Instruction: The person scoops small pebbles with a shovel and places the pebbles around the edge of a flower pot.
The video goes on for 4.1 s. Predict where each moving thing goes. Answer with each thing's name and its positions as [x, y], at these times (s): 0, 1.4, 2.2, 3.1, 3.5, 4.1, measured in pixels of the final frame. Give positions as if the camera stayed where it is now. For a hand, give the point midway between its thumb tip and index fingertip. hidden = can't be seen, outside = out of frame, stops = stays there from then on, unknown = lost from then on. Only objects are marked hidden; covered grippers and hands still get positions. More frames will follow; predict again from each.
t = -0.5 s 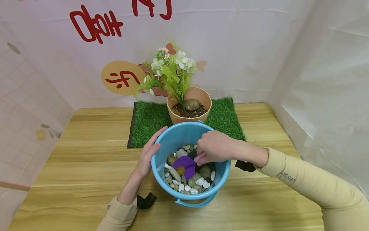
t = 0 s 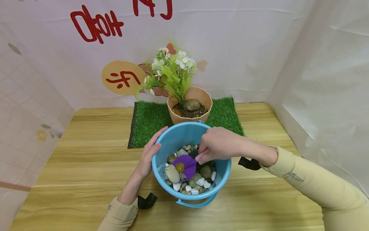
purple shovel with pink handle: [189, 164] [205, 145] [209, 114] [195, 109] [192, 111] [192, 113]
scoop of cream and amber pebbles: [174, 172] [184, 148] [191, 111] [180, 107] [178, 109] [179, 111]
right hand: [206, 163] [220, 148] [222, 119] [209, 114] [206, 112] [204, 113]

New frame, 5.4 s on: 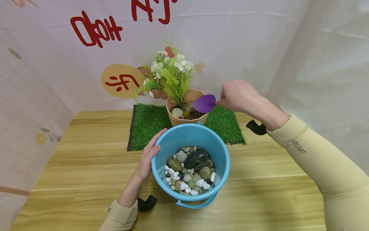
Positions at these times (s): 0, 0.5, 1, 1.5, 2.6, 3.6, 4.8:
purple shovel with pink handle: [208, 103] [211, 104] [208, 115] [201, 149] [195, 173] [190, 169] [194, 157]
scoop of white and olive pebbles: hidden hidden hidden hidden [182, 186] [173, 184] [173, 166]
right hand: [225, 104] [227, 109] [225, 119] [224, 150] [211, 168] [203, 166] [212, 155]

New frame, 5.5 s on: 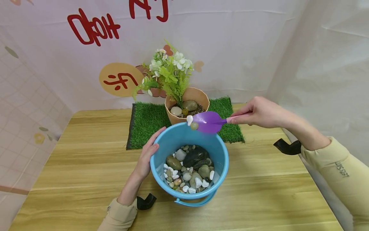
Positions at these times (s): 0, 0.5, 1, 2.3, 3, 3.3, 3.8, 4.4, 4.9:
purple shovel with pink handle: [213, 122] [221, 104] [223, 98] [221, 94] [212, 105] [205, 119] [201, 149] [199, 163] [194, 166]
scoop of white and olive pebbles: [192, 123] [203, 102] [205, 96] [196, 109] stops
right hand: [232, 124] [236, 106] [236, 99] [234, 95] [228, 108] [222, 120] [221, 149] [215, 161] [209, 163]

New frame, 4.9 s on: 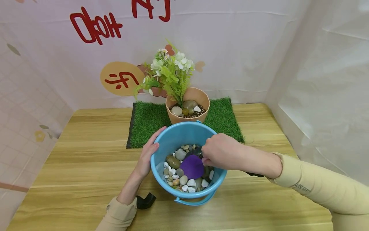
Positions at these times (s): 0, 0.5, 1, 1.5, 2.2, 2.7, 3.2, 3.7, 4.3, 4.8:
purple shovel with pink handle: [194, 166] [194, 165] [194, 166] [187, 166] [187, 166] [187, 166] [187, 166] [186, 166] [188, 161] [199, 150]
scoop of gray and white pebbles: [178, 172] [178, 172] [177, 171] [176, 171] [176, 172] [176, 171] [175, 171] [173, 171] [171, 166] [182, 153]
right hand: [210, 163] [209, 163] [208, 164] [204, 166] [200, 167] [202, 162] [202, 165] [199, 165] [203, 161] [216, 151]

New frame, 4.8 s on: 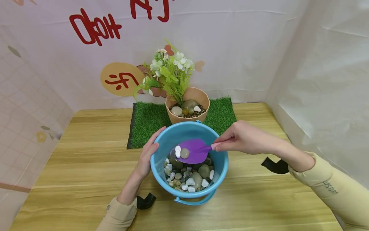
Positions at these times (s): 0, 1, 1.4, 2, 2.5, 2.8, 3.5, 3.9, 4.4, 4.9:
purple shovel with pink handle: [198, 150] [219, 102] [220, 97] [219, 95] [219, 97] [217, 102] [203, 124] [198, 143] [196, 162] [184, 166]
scoop of gray and white pebbles: [182, 153] [204, 99] [206, 95] [197, 110] stops
right hand: [215, 151] [232, 106] [231, 99] [231, 96] [231, 100] [230, 105] [221, 128] [217, 148] [213, 164] [202, 167]

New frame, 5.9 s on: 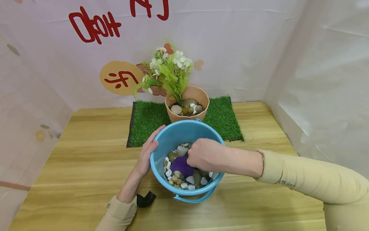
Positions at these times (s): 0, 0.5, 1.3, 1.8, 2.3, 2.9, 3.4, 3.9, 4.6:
purple shovel with pink handle: [184, 166] [187, 165] [186, 165] [186, 163] [185, 161] [189, 153] [199, 137] [208, 114] [206, 107]
scoop of small beige and gray pebbles: [177, 174] [177, 174] [177, 175] [176, 173] [170, 167] [173, 158] [182, 140] [191, 112] [193, 106]
right hand: [199, 163] [200, 162] [199, 161] [201, 161] [198, 159] [203, 152] [216, 137] [223, 117] [219, 109]

